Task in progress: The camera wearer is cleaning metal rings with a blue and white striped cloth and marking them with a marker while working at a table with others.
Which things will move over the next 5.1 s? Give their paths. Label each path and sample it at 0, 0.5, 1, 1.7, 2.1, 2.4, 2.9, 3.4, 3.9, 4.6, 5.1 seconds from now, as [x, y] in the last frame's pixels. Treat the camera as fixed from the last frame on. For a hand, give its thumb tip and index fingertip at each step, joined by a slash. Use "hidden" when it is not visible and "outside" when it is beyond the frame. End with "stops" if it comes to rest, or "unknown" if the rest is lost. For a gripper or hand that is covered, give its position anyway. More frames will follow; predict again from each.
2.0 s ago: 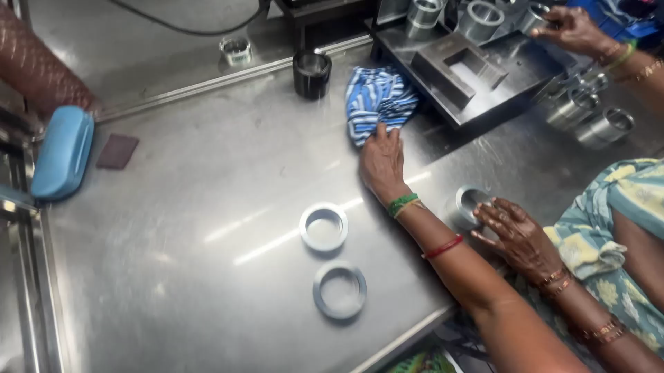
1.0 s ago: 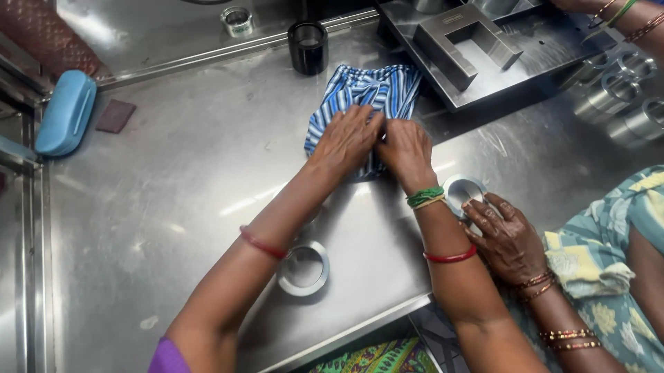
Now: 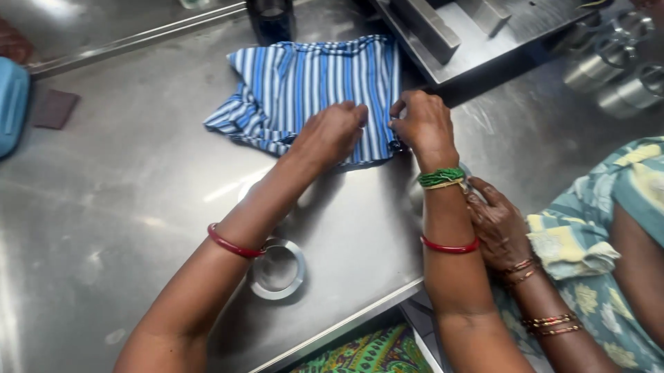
blue and white striped cloth: [309, 99] [304, 105] [303, 120] [185, 107] [97, 257] [93, 248] [74, 249] [95, 241] [138, 267] [119, 251] [151, 278]
blue and white striped cloth: hidden hidden hidden [343, 109] [230, 159] [224, 162] [273, 139] [305, 66] [307, 84] [310, 108] [310, 108]
left hand: [359, 126]/[362, 116] [385, 97]/[374, 98] [336, 67]/[340, 62] [107, 117]/[106, 117] [89, 252]/[79, 273] [164, 259]/[149, 275] [133, 264]/[116, 281] [149, 268]/[132, 285] [166, 256]/[149, 268] [134, 239]/[121, 244] [133, 222]/[106, 198]
right hand: [390, 125]/[395, 113] [391, 131]/[400, 132] [398, 123]/[404, 123] [396, 102]/[402, 104] [288, 166]/[267, 114] [288, 146]/[286, 128] [381, 114]/[381, 91] [326, 74]/[361, 53] [395, 49]/[398, 30] [338, 98]/[356, 86] [133, 201]/[131, 191]

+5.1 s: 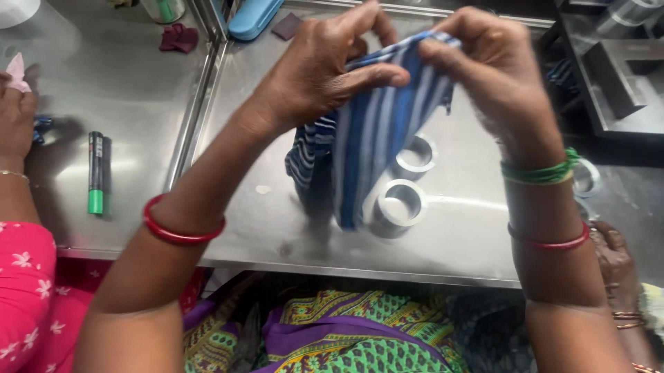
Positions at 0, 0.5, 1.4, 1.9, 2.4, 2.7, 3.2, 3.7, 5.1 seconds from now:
blue and white striped cloth: [373, 124] [442, 104] [506, 183] [575, 257] [461, 277] [459, 290] [479, 292] [431, 240] [494, 252]
metal ring: [399, 204] [399, 204] [399, 204] [397, 206] [402, 209] [413, 210] [404, 202] [411, 215] [352, 225]
left hand: [395, 73]/[382, 47] [427, 54]/[405, 50] [478, 98]/[462, 105] [391, 252]/[399, 181] [408, 252]/[407, 170] [406, 256]/[420, 194] [419, 239]/[414, 224] [383, 183]/[404, 196] [332, 181]/[393, 200]
right hand: [432, 52]/[425, 46] [532, 83]/[557, 23] [590, 179]/[569, 193] [560, 233]/[559, 231] [594, 245]/[590, 235] [595, 245]/[588, 230] [572, 244]/[565, 214] [459, 184]/[434, 184] [527, 224]/[529, 222]

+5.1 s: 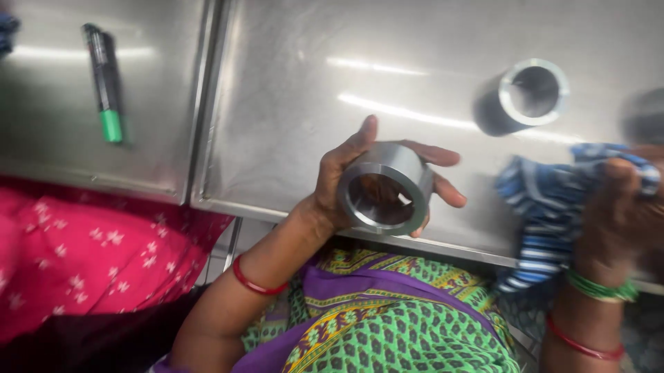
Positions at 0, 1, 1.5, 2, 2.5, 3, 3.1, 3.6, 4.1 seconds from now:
blue and white striped cloth: [555, 207] [531, 201] [480, 198] [447, 235] [458, 242] [563, 252] [567, 257] [545, 259] [560, 258]
metal ring: [385, 189] [383, 48] stops
metal ring: [531, 93] [447, 119] [446, 174] [444, 204] [434, 189] [400, 189] [401, 189] [347, 148] [332, 85]
left hand: [363, 115]/[447, 151] [472, 148]/[442, 141] [411, 122]/[432, 134] [442, 140]/[445, 129] [400, 149]/[432, 145] [377, 109]/[461, 134] [383, 123]/[451, 145] [374, 160]/[374, 131] [491, 142]/[518, 128]
right hand: [618, 182]/[619, 177] [617, 243]/[628, 217] [516, 123]/[494, 144] [470, 144]/[429, 178] [477, 177]/[461, 185] [615, 222]/[607, 224] [611, 220]/[600, 222] [594, 216]/[584, 227] [610, 203]/[604, 213]

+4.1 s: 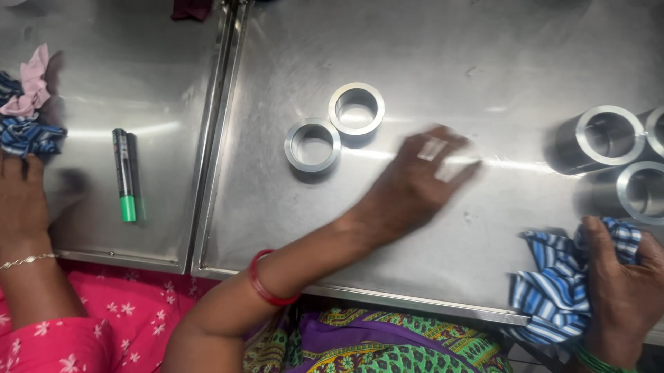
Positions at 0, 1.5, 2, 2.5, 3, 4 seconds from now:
blue and white striped cloth: [560, 282] [576, 273] [557, 273] [573, 277] [546, 259] [510, 272]
metal ring: [356, 111] [356, 111] [343, 105] [350, 104] [462, 214] [455, 219]
left hand: [455, 175]/[474, 161] [307, 83]/[289, 44] [366, 83]/[354, 88] [377, 98]/[365, 93] [455, 212]/[467, 185] [454, 212]/[461, 189]
right hand: [596, 223]/[595, 234] [648, 224]/[639, 224] [576, 211]/[581, 211] [597, 223]/[599, 223] [549, 207]/[558, 210] [500, 229]/[504, 224]

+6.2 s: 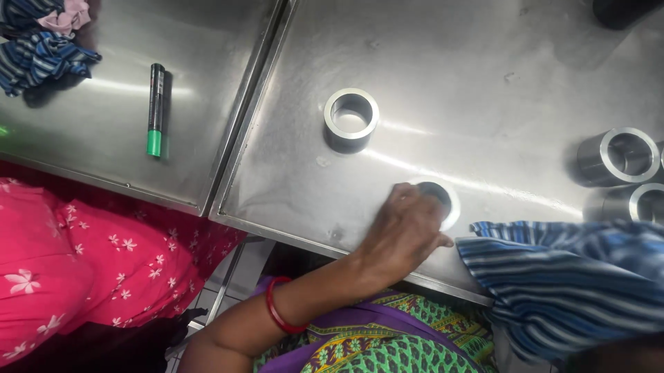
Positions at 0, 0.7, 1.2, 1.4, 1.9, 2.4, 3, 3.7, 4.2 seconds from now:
blue and white striped cloth: hidden [479, 256] [472, 267] [486, 266] [511, 259] [499, 258] [463, 246] [455, 252] [439, 249]
metal ring: [432, 205] [464, 231] [476, 221] [454, 201] [329, 173] [295, 98] stops
metal ring: [351, 117] [351, 117] [351, 117] [351, 117] [351, 117] [355, 119] [417, 176] [438, 215] [424, 194]
left hand: [453, 240]/[444, 221] [435, 183]/[443, 208] [442, 181]/[463, 193] [455, 204]/[445, 185] [362, 191]/[337, 156] [371, 164]/[363, 143] [394, 156]/[404, 178] [409, 163]/[435, 183] [384, 167]/[412, 177]

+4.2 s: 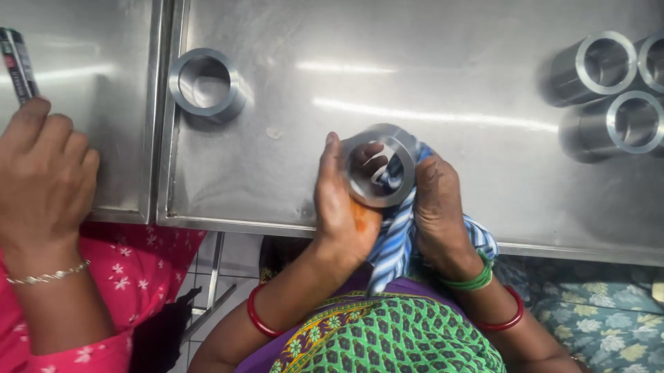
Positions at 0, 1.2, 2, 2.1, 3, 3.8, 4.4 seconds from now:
blue and white striped cloth: [405, 228] outside [559, 159] [520, 172] [389, 165] [466, 107] [408, 125]
metal ring: [380, 166] hidden [294, 98] [294, 98] hidden hidden hidden
metal ring: [597, 67] [587, 48] [430, 110] [381, 131] hidden [318, 165] [318, 165]
metal ring: [653, 62] outside [494, 76] [439, 93] [388, 128] stops
metal ring: [622, 124] [638, 109] [498, 145] [451, 158] hidden [380, 196] [380, 196]
metal ring: hidden outside [569, 111] [507, 123] hidden hidden hidden
left hand: [332, 142]/[366, 146] [653, 142]/outside [522, 168]/[529, 124] [484, 180]/[483, 134] [216, 141]/[210, 124] [225, 139]/[228, 132] [294, 128]/[290, 115]
right hand: [437, 164]/[383, 158] outside [540, 161]/[542, 137] [524, 159]/[514, 139] [300, 232]/[280, 178] [467, 124]/[473, 121] [376, 148]/[380, 116]

